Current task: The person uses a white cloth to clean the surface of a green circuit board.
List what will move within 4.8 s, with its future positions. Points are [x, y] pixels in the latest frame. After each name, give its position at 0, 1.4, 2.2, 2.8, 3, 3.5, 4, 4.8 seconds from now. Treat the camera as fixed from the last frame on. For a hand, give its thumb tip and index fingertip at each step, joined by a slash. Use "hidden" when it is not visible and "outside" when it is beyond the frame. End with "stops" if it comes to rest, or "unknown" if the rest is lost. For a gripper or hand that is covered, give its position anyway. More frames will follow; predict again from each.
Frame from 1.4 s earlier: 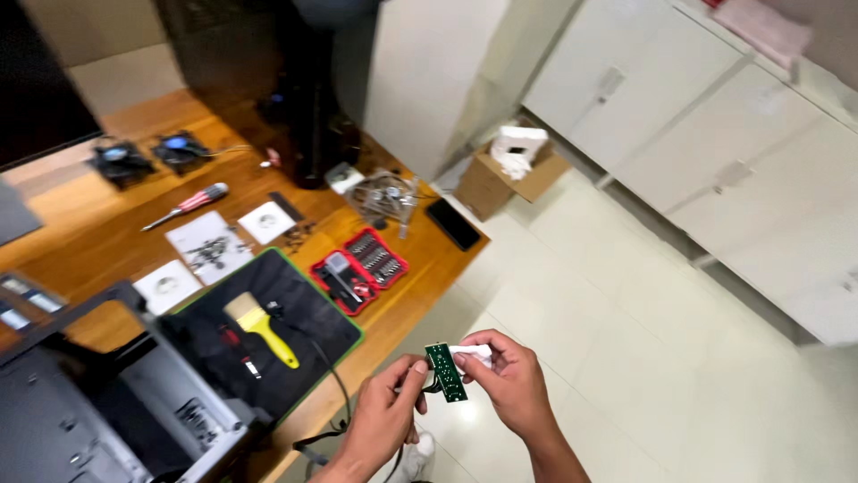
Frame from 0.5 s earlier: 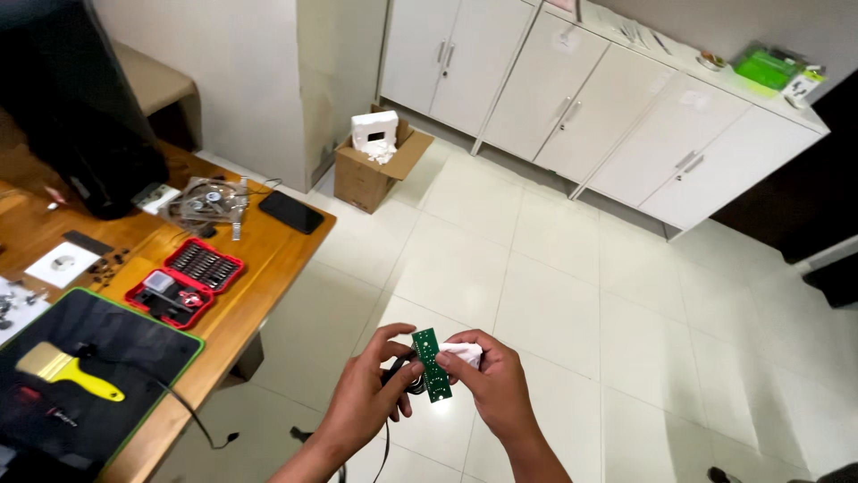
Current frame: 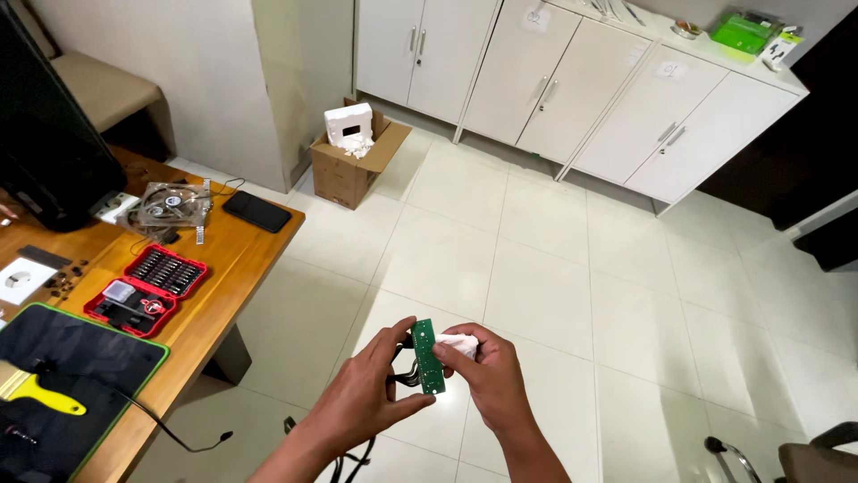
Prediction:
green circuit board with black cables: [428, 357] [406, 334] [414, 326] [423, 338] stops
small white cloth: [459, 345] [459, 304] [454, 312] [449, 307] [442, 316] [434, 316] [437, 317] [443, 305]
left hand: [431, 398]/[419, 322] [396, 374]/[405, 311] [406, 363]/[415, 298] [411, 375]/[424, 306] stops
right hand: [437, 347]/[440, 340] [445, 306]/[449, 298] [446, 314]/[450, 299] [445, 314]/[435, 306] [445, 321]/[433, 316] [445, 322]/[428, 317] [449, 322]/[433, 315] [450, 309]/[437, 301]

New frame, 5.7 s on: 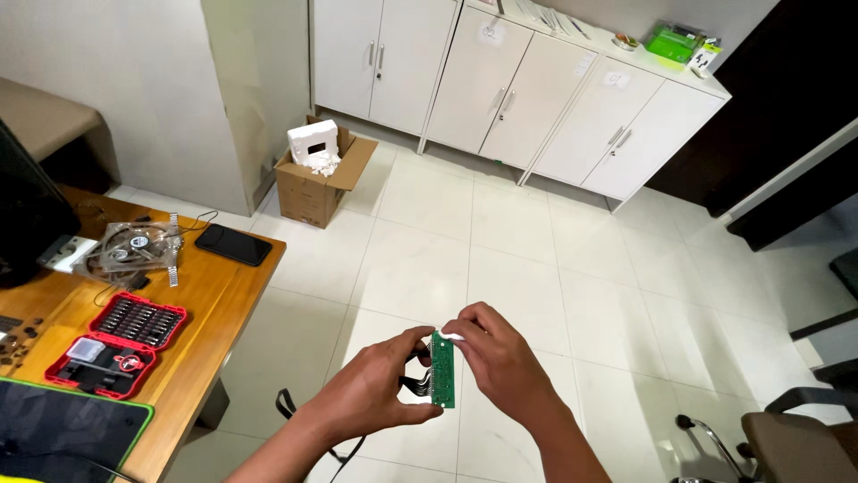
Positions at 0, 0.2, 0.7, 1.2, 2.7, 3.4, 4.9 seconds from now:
green circuit board with black cables: [442, 370] [445, 370] [443, 358] [435, 352] [393, 347] [402, 341] [473, 360]
small white cloth: [452, 335] [445, 335] [445, 334] [443, 329] [426, 325] [431, 321] [503, 321]
left hand: [437, 411]/[437, 337] [438, 410]/[440, 339] [438, 400]/[436, 330] [427, 394]/[430, 328] [377, 384]/[393, 319] [383, 371]/[399, 311] [467, 402]/[469, 332]
right hand: [461, 340]/[446, 334] [456, 338]/[441, 330] [457, 339]/[442, 334] [456, 331]/[440, 327] [410, 325]/[416, 324] [413, 317]/[421, 318] [491, 321]/[489, 318]

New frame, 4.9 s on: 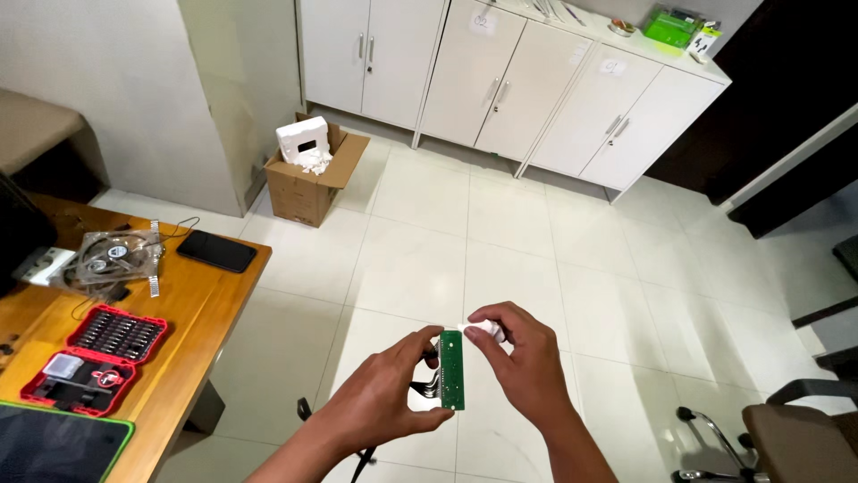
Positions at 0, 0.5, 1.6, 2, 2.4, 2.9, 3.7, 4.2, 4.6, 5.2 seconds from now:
green circuit board with black cables: [453, 370] [456, 369] [443, 350] [434, 340] [428, 328] [404, 332] [363, 339] [354, 341] [354, 336] [379, 329]
small white cloth: [484, 329] [475, 333] [471, 337] [467, 349] [461, 341] [438, 338] [382, 367] [367, 366] [372, 360] [408, 346]
left hand: [446, 415]/[449, 341] [446, 411]/[452, 337] [439, 395]/[440, 324] [434, 380]/[429, 313] [429, 367]/[423, 304] [405, 375]/[400, 307] [355, 384]/[359, 307] [343, 382]/[350, 314] [347, 377]/[349, 309] [377, 370]/[374, 302]
right hand: [471, 329]/[470, 325] [459, 334]/[462, 330] [457, 336]/[451, 335] [450, 348]/[443, 352] [445, 339]/[438, 340] [421, 336]/[412, 334] [370, 363]/[364, 365] [360, 363]/[355, 368] [360, 355]/[357, 360] [394, 341]/[389, 343]

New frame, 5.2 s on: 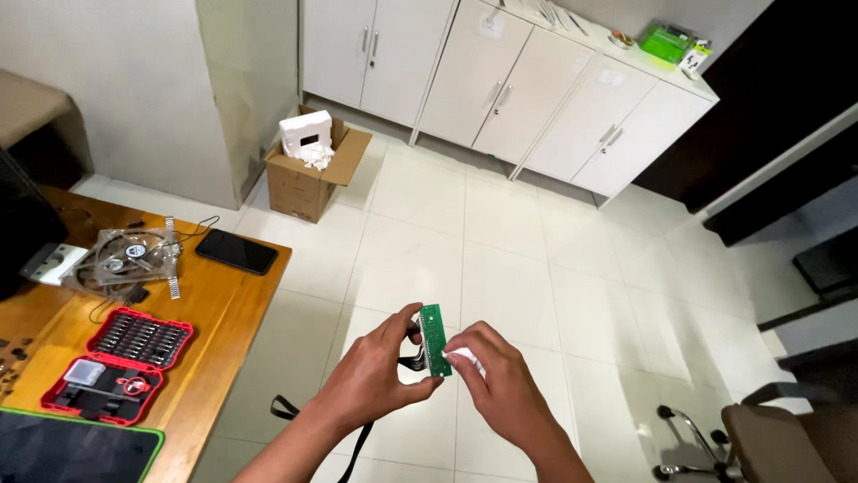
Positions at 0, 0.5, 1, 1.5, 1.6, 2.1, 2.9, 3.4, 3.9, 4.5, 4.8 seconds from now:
green circuit board with black cables: [434, 339] [455, 326] [463, 333] [445, 315] [439, 314] [413, 324] [411, 340] [403, 356] [419, 366] [431, 378] [432, 376]
small white cloth: [466, 357] [498, 358] [528, 353] [493, 361] [488, 361] [463, 369] [479, 355] [483, 356] [485, 366] [492, 364] [474, 365]
left hand: [434, 381]/[428, 312] [464, 365]/[444, 302] [480, 371]/[444, 310] [473, 343]/[415, 304] [466, 342]/[406, 304] [433, 353]/[391, 311] [402, 376]/[400, 317] [405, 371]/[398, 340] [420, 379]/[417, 353] [435, 390]/[433, 368] [435, 388]/[432, 364]
right hand: [454, 353]/[445, 354] [488, 359]/[479, 361] [512, 348]/[502, 345] [467, 346]/[473, 318] [461, 343]/[467, 316] [433, 348]/[436, 327] [439, 358]/[441, 325] [455, 357]/[455, 319] [467, 364]/[460, 354] [489, 366]/[479, 352] [480, 373]/[470, 359]

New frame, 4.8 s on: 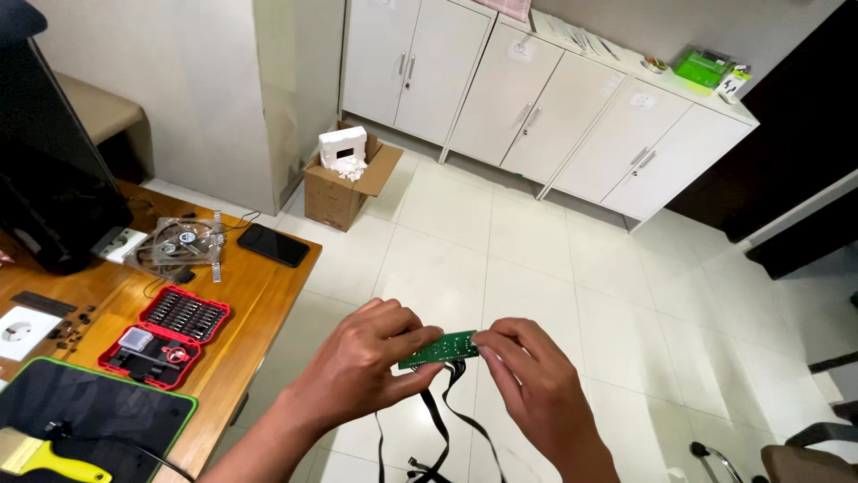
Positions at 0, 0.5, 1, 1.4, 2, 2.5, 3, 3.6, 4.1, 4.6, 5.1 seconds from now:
small white cloth: [481, 343] [488, 347] [476, 355] [471, 346] [469, 350] [472, 345] [491, 340] [484, 340] [485, 350] [509, 344] [492, 352]
left hand: [442, 361]/[440, 338] [437, 352]/[436, 327] [443, 348]/[440, 328] [443, 344]/[437, 331] [446, 348]/[442, 336] [447, 347]/[443, 338] [451, 355]/[448, 334] [454, 357]/[455, 338] [453, 354]/[453, 336] [452, 357]/[450, 335] [452, 347]/[448, 330]
right hand: [487, 352]/[477, 337] [489, 351]/[481, 336] [471, 351]/[464, 340] [468, 346]/[460, 335] [464, 349]/[458, 340] [467, 345]/[462, 337] [486, 342]/[477, 333] [492, 341]/[482, 333] [481, 350]/[473, 342] [498, 342]/[490, 332] [481, 350]/[476, 340]

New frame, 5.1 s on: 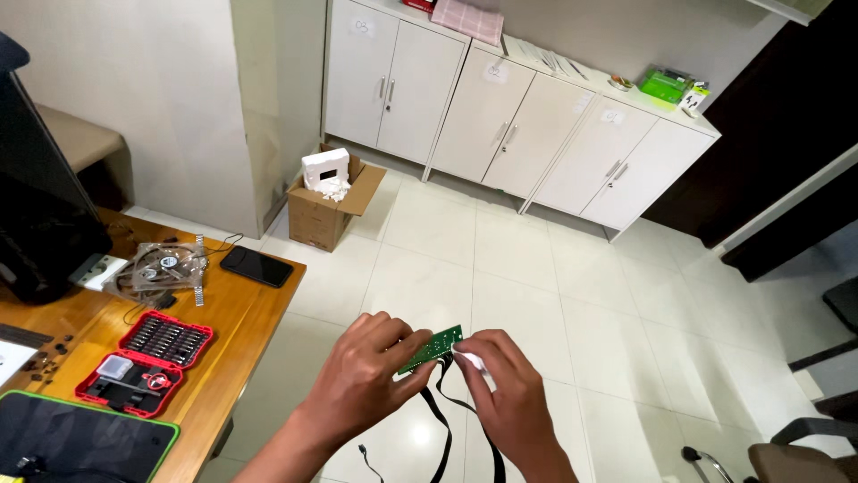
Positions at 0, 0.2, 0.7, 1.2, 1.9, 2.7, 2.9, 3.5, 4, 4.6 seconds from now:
small white cloth: [472, 360] [486, 358] [502, 357] [485, 348] [499, 342] [487, 351] [494, 345] [491, 349] [492, 348] [486, 342]
left hand: [434, 356]/[429, 340] [430, 358]/[425, 332] [437, 363]/[436, 332] [442, 368]/[442, 344] [443, 372]/[442, 345] [442, 367]/[440, 342] [445, 372]/[445, 346] [436, 358]/[435, 333] [445, 361]/[442, 335] [444, 357]/[441, 334]
right hand: [462, 358]/[456, 349] [476, 356]/[470, 346] [483, 356]/[480, 346] [496, 354]/[481, 343] [500, 344]/[499, 329] [489, 362]/[487, 351] [493, 358]/[494, 346] [491, 360]/[490, 345] [488, 358]/[484, 345] [485, 353]/[478, 338]

